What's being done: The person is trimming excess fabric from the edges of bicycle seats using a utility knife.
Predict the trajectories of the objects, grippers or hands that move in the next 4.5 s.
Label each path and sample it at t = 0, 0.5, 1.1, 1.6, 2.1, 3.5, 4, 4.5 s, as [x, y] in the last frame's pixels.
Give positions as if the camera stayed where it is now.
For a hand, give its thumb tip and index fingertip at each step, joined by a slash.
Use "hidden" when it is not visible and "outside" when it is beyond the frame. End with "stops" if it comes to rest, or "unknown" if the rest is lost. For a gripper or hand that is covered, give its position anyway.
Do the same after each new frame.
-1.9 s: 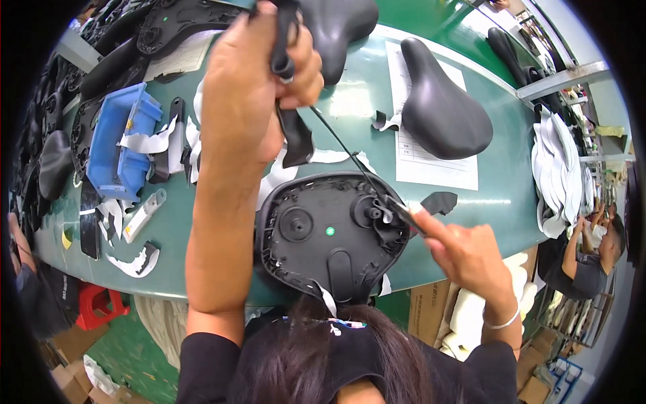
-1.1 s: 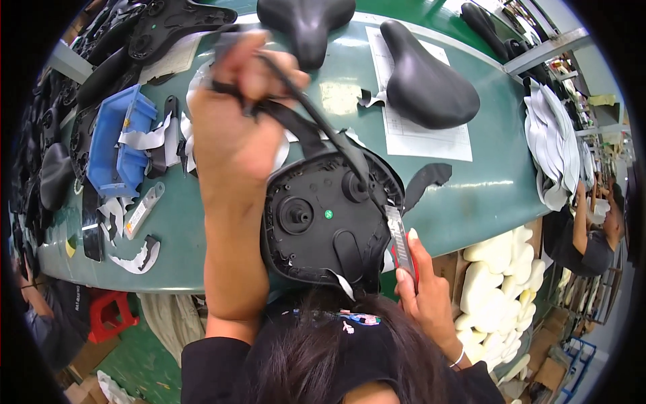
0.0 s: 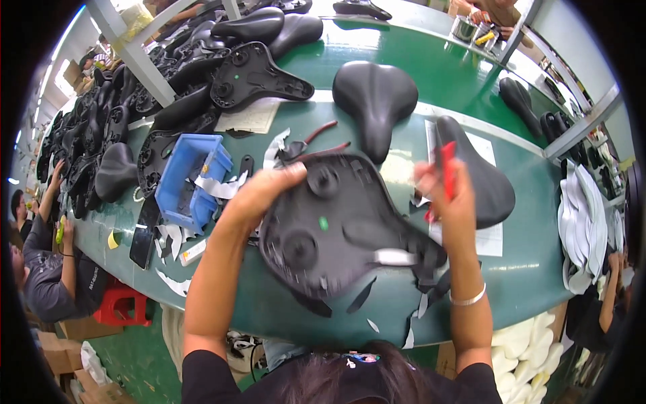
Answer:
red utility knife: [446, 174] [403, 118] [417, 242] [398, 242] [394, 310] [390, 331] [424, 233] [374, 241]
black bicycle seat: [338, 224] [325, 135] [312, 50] stops
black bicycle seat: [376, 101] [369, 95] [363, 224] [317, 250] [319, 268] [324, 304] [313, 278] [315, 262]
black and white fabric strip: [304, 221] [317, 227] hidden hidden hidden hidden hidden hidden
black and white fabric strip: hidden hidden hidden hidden [378, 253] hidden [383, 253] [341, 230]
left hand: [301, 167]/[314, 180] [328, 279]/[332, 265] [357, 247]/[340, 196] [316, 192]/[315, 196] [288, 223]/[288, 221] [310, 261]/[292, 274] [274, 241]/[266, 245] [343, 226]/[332, 230]
right hand: [425, 181]/[430, 157] [397, 114]/[391, 104] [394, 283]/[374, 231] [415, 252]/[391, 230] [400, 334]/[401, 301] [397, 354]/[398, 319] [398, 262]/[403, 226] [391, 258]/[376, 227]

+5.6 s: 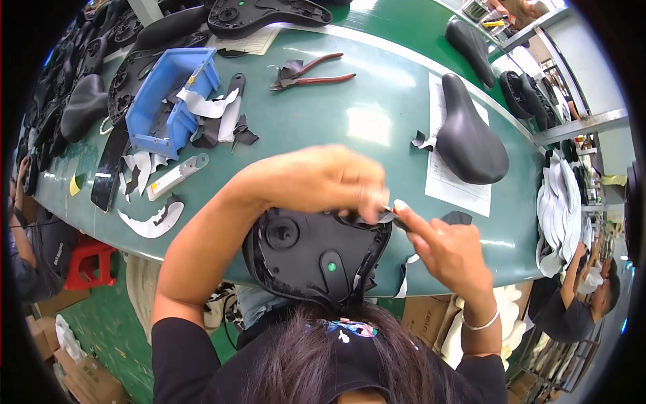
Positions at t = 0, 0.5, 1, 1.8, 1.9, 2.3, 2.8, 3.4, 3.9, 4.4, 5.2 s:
red utility knife: [402, 222] [409, 253] [383, 268] [482, 72] [481, 72] [455, 39] [442, 170] [389, 220] [409, 164] [422, 199] [377, 192]
black bicycle seat: [469, 47] [469, 47] [469, 47] [469, 47] [462, 23] outside [335, 155] [320, 185] [307, 211] [297, 212] [305, 204]
black and white fabric strip: [382, 214] [306, 178] [167, 179] [337, 194] [337, 194] [337, 194] [337, 194] [337, 194] hidden hidden hidden
left hand: [381, 199]/[359, 199] [217, 86]/[233, 128] [41, 204]/[84, 221] [369, 111]/[365, 111] [354, 92]/[350, 98] [357, 87]/[343, 65] [328, 100]/[317, 101] [302, 121]/[297, 125] [261, 159]/[255, 156] [353, 185]/[334, 184] [325, 113]/[299, 102]
right hand: [418, 239]/[402, 206] [405, 270]/[412, 231] [395, 293]/[391, 257] [475, 62]/[479, 60] [475, 60]/[479, 61] [452, 28]/[440, 25] [438, 189]/[445, 155] [394, 255]/[394, 214] [392, 175]/[415, 141] [414, 228]/[421, 182] [401, 232]/[388, 190]

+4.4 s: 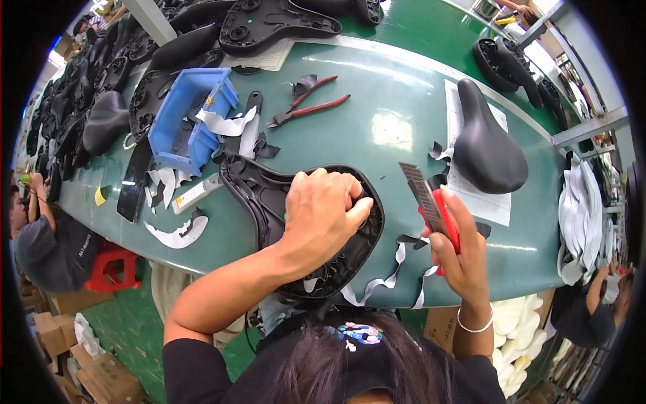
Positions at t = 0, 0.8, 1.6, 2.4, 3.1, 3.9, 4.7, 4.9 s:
red utility knife: [434, 214] [393, 207] [361, 182] [402, 230] [412, 231] [504, 86] [486, 94] [440, 206]
black bicycle seat: [313, 227] [321, 220] [320, 234] [326, 202] [326, 202] outside outside outside
black bicycle seat: [518, 68] [518, 68] [518, 68] [518, 68] [518, 68] [518, 68] [454, 25] [395, 129]
black and white fabric strip: hidden hidden hidden [348, 168] [347, 200] [341, 136] [300, 137] [300, 137]
left hand: [369, 200]/[350, 199] [337, 132]/[313, 121] [311, 175]/[298, 175] [339, 139]/[332, 142] [344, 191]/[303, 183] [295, 62]/[310, 87] [364, 110]/[371, 127] [341, 93]/[366, 112]
right hand: [427, 242]/[434, 197] [416, 245]/[403, 204] [375, 208]/[378, 164] [419, 249]/[408, 212] [436, 259]/[421, 226] [485, 90]/[489, 79] [481, 81]/[473, 78] [424, 231]/[425, 204]

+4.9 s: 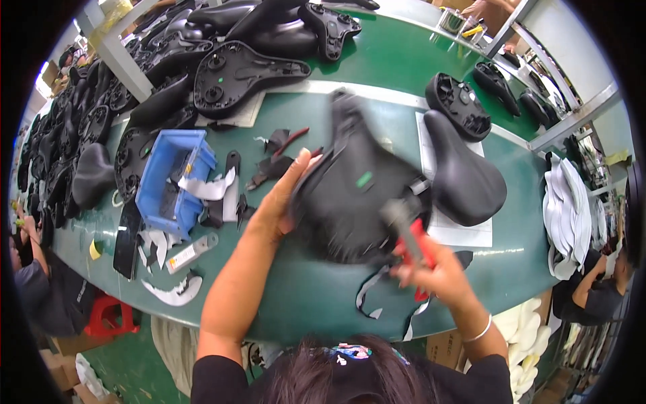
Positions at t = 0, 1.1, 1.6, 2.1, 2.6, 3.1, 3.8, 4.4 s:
red utility knife: [413, 247] [380, 253] [359, 247] [382, 286] [394, 277] [351, 256] [384, 293] [382, 257]
black bicycle seat: [358, 192] [293, 290] [300, 294] [313, 297] [307, 278] [307, 282] [358, 285] [358, 285]
black and white fabric strip: hidden [345, 271] [344, 274] [313, 256] [365, 279] [336, 284] [314, 282] [263, 221]
left hand: [305, 152]/[333, 163] [259, 247]/[254, 230] [340, 271]/[340, 259] [262, 211]/[276, 246] [375, 316]/[357, 311] [348, 311]/[339, 310] [218, 209]/[246, 241] [240, 170]/[283, 188]
right hand: [399, 274]/[399, 247] [361, 277]/[375, 234] [348, 280]/[351, 237] [401, 314]/[386, 286] [413, 298]/[398, 269] [370, 262]/[325, 257] [399, 318]/[393, 285] [404, 277]/[387, 249]

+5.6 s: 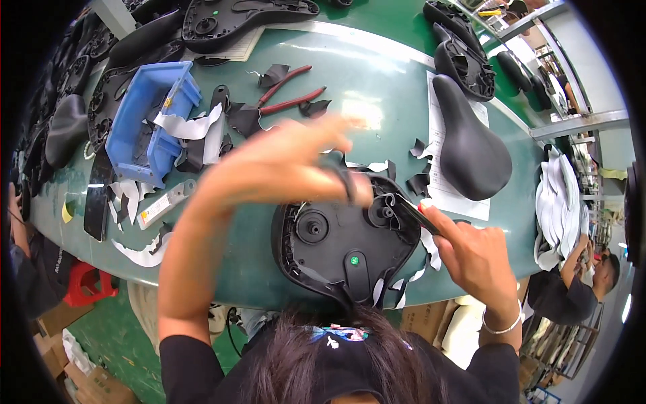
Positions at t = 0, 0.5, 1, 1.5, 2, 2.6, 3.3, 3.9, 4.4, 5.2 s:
red utility knife: [418, 215] [427, 244] [438, 237] [435, 15] [426, 13] [427, 191] [390, 268] [374, 186] [374, 241] [378, 178]
black bicycle seat: [346, 242] [346, 242] [330, 254] outside stops
black bicycle seat: [454, 25] [454, 25] [454, 25] [454, 25] outside [328, 192] [301, 230] [282, 241] [331, 259] [331, 259]
black and white fabric strip: [345, 182] [415, 166] [325, 198] [373, 168] [370, 129] stops
black and white fabric strip: hidden hidden hidden hidden hidden [387, 199] [387, 199] [346, 203] [284, 170] [252, 209]
left hand: [357, 175]/[352, 149] [429, 67]/[418, 105] [338, 201]/[328, 185] [371, 179]/[386, 146] [368, 99]/[371, 99] [303, 113]/[306, 108] [253, 155]/[260, 142] [331, 214]/[328, 176] [239, 143]/[250, 165] [220, 226]/[279, 244]
right hand: [443, 241]/[428, 203] [438, 273]/[433, 238] [427, 249]/[441, 228] [424, 7]/[428, 6] [414, 3]/[417, 6] [422, 206]/[431, 170] [391, 280]/[401, 244] [367, 225]/[379, 171] [385, 268]/[380, 232] [413, 183]/[380, 169]

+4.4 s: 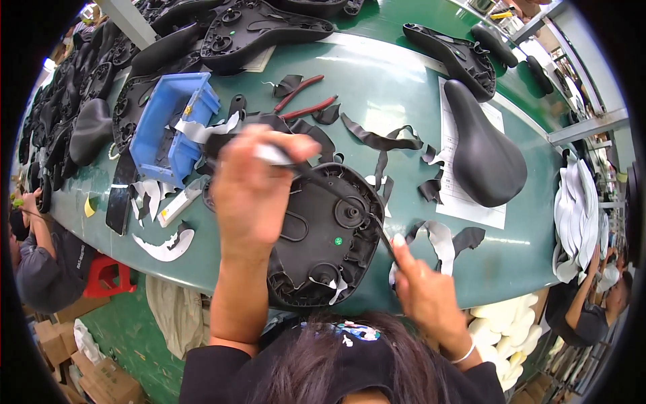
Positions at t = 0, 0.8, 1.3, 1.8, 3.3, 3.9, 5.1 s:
red utility knife: [389, 245] [394, 183] [423, 238] [416, 305] [490, 50] [402, 266] [439, 162]
black bicycle seat: [495, 44] [495, 44] [495, 44] hidden [459, 22] [331, 192] [310, 240]
black and white fabric strip: [298, 167] [270, 203] [354, 200] [154, 111] [342, 213] hidden hidden
left hand: [259, 142]/[268, 161] [239, 214]/[293, 237] [346, 218]/[338, 195] [39, 166]/[69, 157] [370, 95]/[362, 100] [312, 141]/[314, 132] [246, 218]/[212, 195]
right hand: [399, 273]/[394, 236] [428, 189]/[395, 174] [446, 263]/[427, 228] [411, 324]/[426, 288] [488, 41]/[487, 41] [393, 276]/[390, 245] [416, 194]/[428, 155]

